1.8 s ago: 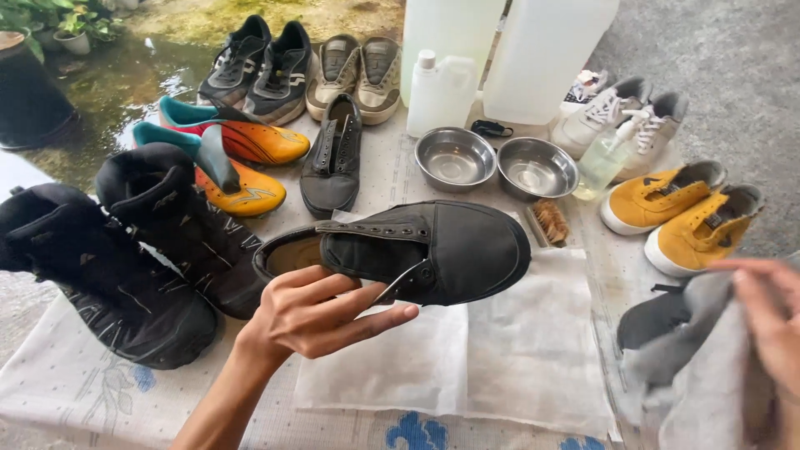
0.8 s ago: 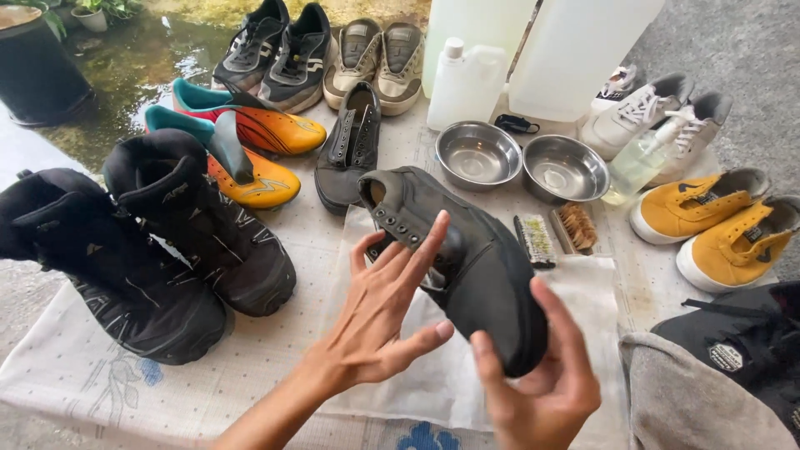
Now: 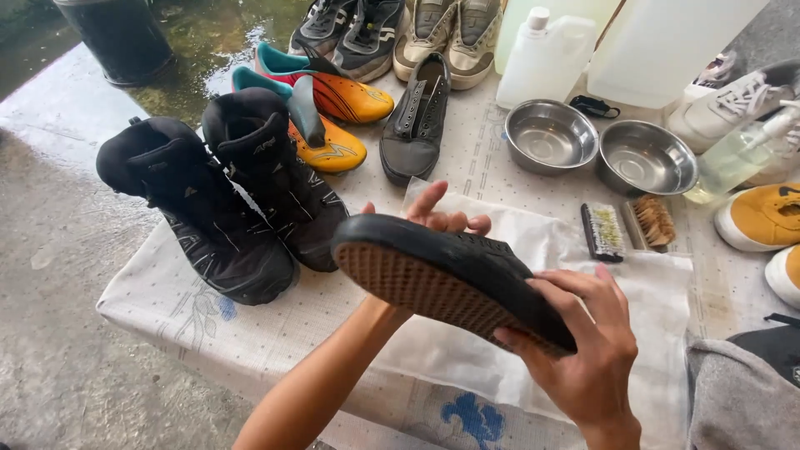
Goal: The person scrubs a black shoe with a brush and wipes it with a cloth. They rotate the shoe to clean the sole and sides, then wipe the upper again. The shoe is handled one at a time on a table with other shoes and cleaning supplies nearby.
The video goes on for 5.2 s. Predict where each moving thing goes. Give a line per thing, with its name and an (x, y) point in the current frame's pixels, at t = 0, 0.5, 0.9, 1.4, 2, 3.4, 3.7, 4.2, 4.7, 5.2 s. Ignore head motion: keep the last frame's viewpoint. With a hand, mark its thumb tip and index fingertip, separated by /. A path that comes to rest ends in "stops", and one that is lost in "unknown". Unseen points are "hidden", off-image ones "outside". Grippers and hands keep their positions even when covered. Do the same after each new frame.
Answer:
black sneaker with brown sole: (452, 281) (571, 222) (504, 240) (476, 292) (485, 298) (496, 272) (491, 277) (487, 276) (497, 283) (502, 301)
black brush with white bristles: (602, 231) (602, 231) (602, 231) (602, 231) (602, 231) (652, 252) (564, 270) (545, 266) (594, 283) (595, 298)
left hand: (369, 208)/(442, 184) (499, 304)/(494, 190) (516, 268)/(492, 176) (468, 318)/(512, 220) (476, 282)/(494, 235) (491, 276)/(495, 242) (486, 280)/(492, 259) (486, 281)/(491, 262) (495, 288)/(496, 275) (506, 304)/(509, 290)
right hand: (496, 330)/(530, 288) (540, 292)/(588, 329) (537, 339)/(597, 310) (560, 302)/(570, 269) (561, 341)/(563, 293) (667, 262)/(654, 237) (580, 288)/(548, 257) (511, 280)/(525, 259) (573, 287)/(585, 270) (568, 306)/(606, 276)

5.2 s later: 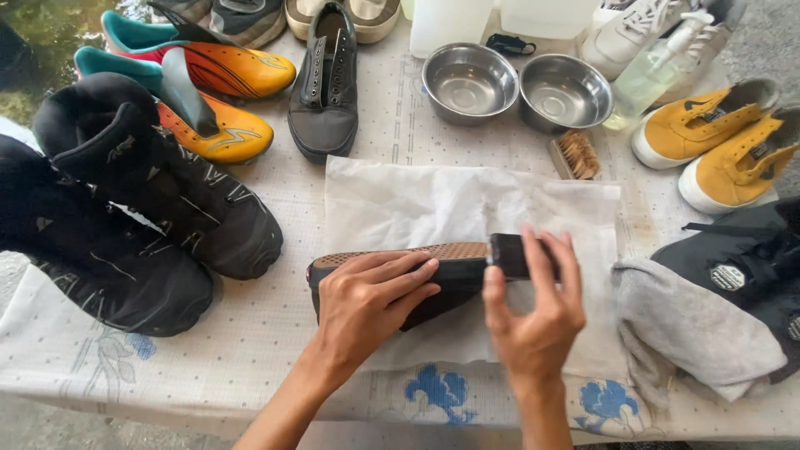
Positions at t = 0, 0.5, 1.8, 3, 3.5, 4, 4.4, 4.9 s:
black sneaker with brown sole: (431, 278) (429, 295) (436, 288) (430, 280) (428, 288) (432, 289) stops
black brush with white bristles: (519, 256) (486, 283) (511, 278) (562, 260) (485, 254) (495, 253) (513, 260) (544, 262)
left hand: (436, 280)/(437, 265) (430, 297)/(437, 286) (423, 277)/(433, 262) (418, 276)/(426, 263) (424, 280)/(428, 263) (429, 286)/(430, 271) (426, 282)/(428, 268) (426, 281)/(428, 267)
right hand: (495, 270)/(527, 231) (447, 297)/(474, 260) (467, 288)/(511, 255) (532, 260)/(553, 237) (446, 270)/(479, 233) (456, 261)/(489, 233) (474, 272)/(510, 238) (521, 266)/(539, 241)

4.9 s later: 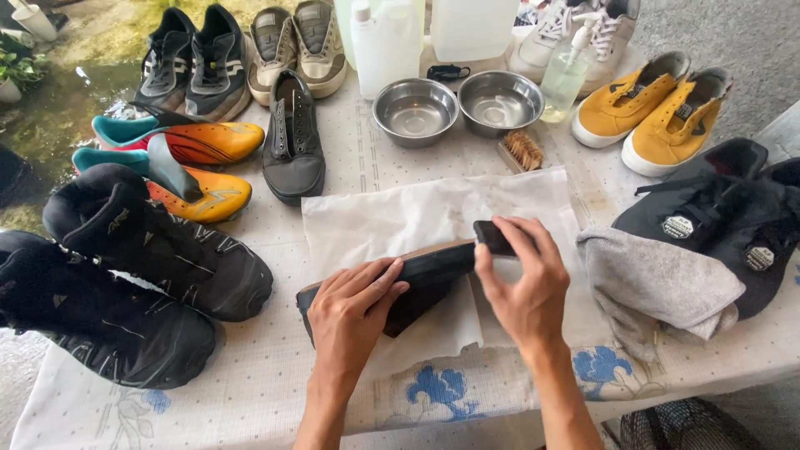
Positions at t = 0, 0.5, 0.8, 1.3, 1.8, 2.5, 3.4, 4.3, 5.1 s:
black brush with white bristles: (499, 238) (457, 254) (493, 244) (454, 260) (492, 242) (486, 245) (511, 234) (510, 221) (516, 221)
left hand: (402, 279)/(401, 266) (402, 281)/(402, 266) (403, 280)/(403, 266) (401, 279)/(401, 266) (398, 276)/(398, 262) (400, 277)/(400, 262) (398, 275)/(398, 260) (396, 259)/(395, 241) (392, 256)/(390, 236)
right hand: (481, 246)/(496, 222) (427, 279)/(450, 239) (466, 261)/(490, 228) (429, 283)/(440, 246) (467, 263)/(485, 228) (460, 262)/(481, 227) (507, 238)/(497, 213) (487, 229)/(502, 203) (493, 227)/(507, 202)

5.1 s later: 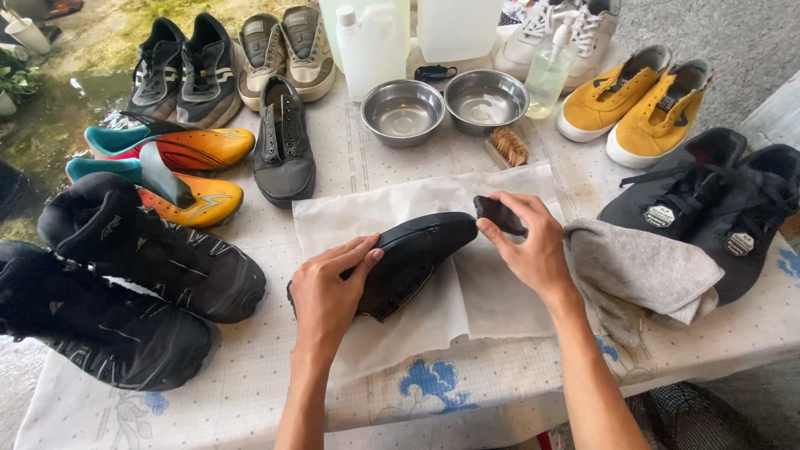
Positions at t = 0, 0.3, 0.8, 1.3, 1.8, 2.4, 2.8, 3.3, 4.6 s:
black brush with white bristles: (500, 215) (497, 216) (484, 212) (477, 206) (488, 222) (485, 212) (487, 219) (484, 197) (481, 200)
left hand: (378, 252)/(377, 233) (377, 245)/(374, 228) (377, 242)/(373, 226) stops
right hand: (477, 222)/(491, 197) (475, 221)/(488, 195) (487, 217)/(481, 194) (475, 219)/(467, 191) (487, 229)/(486, 203) (486, 221)/(490, 179) (487, 228)/(486, 190) (479, 211)/(485, 169) (484, 208)/(481, 178)

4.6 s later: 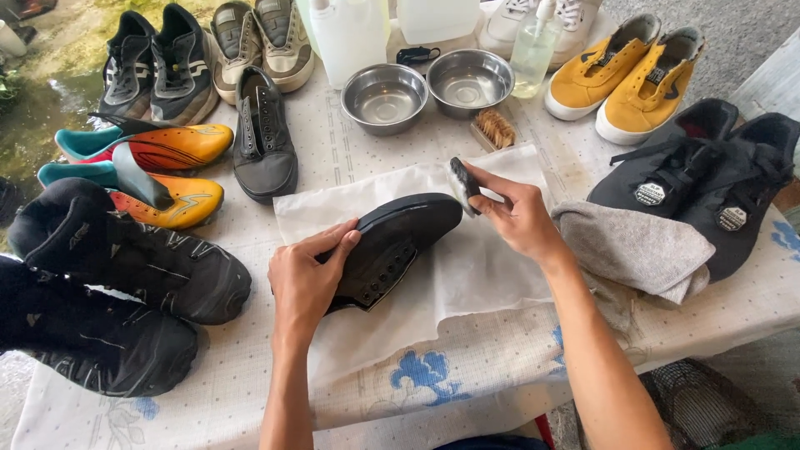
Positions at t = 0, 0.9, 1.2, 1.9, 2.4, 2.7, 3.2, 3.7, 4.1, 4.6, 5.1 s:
black brush with white bristles: (464, 186) (449, 198) (444, 202) (453, 201) (447, 200) (468, 200) (475, 201) (471, 198) (473, 189) (468, 192) (464, 183)
right hand: (467, 195)/(463, 164) (457, 211)/(446, 180) (425, 216)/(436, 183) (431, 217)/(443, 183) (427, 217)/(438, 181) (451, 205)/(463, 174) (461, 205)/(481, 182) (468, 182)/(479, 169) (480, 175)/(486, 159) (470, 181)/(473, 166) (475, 173)/(465, 156)

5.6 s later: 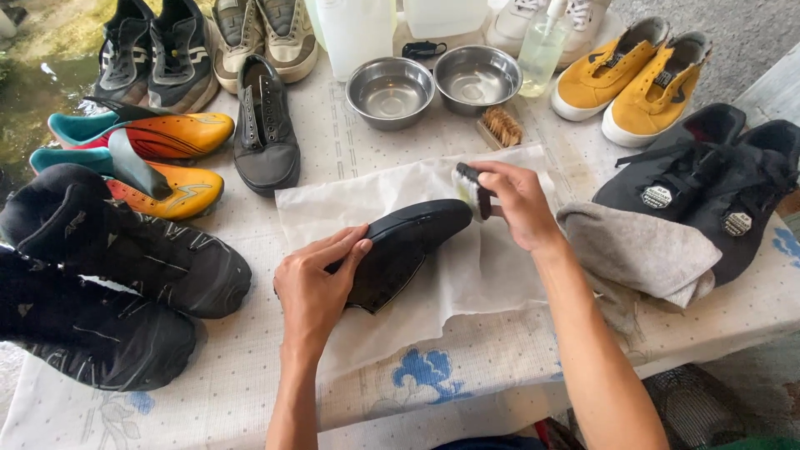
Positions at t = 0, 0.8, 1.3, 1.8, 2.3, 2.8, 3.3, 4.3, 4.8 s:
black brush with white bristles: (472, 190) (476, 191) (473, 195) (422, 208) (451, 197) (421, 220) (459, 205) (444, 215) (490, 204)
right hand: (480, 172)/(468, 164) (488, 180)/(470, 164) (460, 194)/(458, 175) (403, 230)/(402, 197) (433, 207)/(438, 181) (396, 243)/(396, 209) (441, 222)/(448, 191) (427, 231)/(434, 195) (469, 215)/(484, 183)

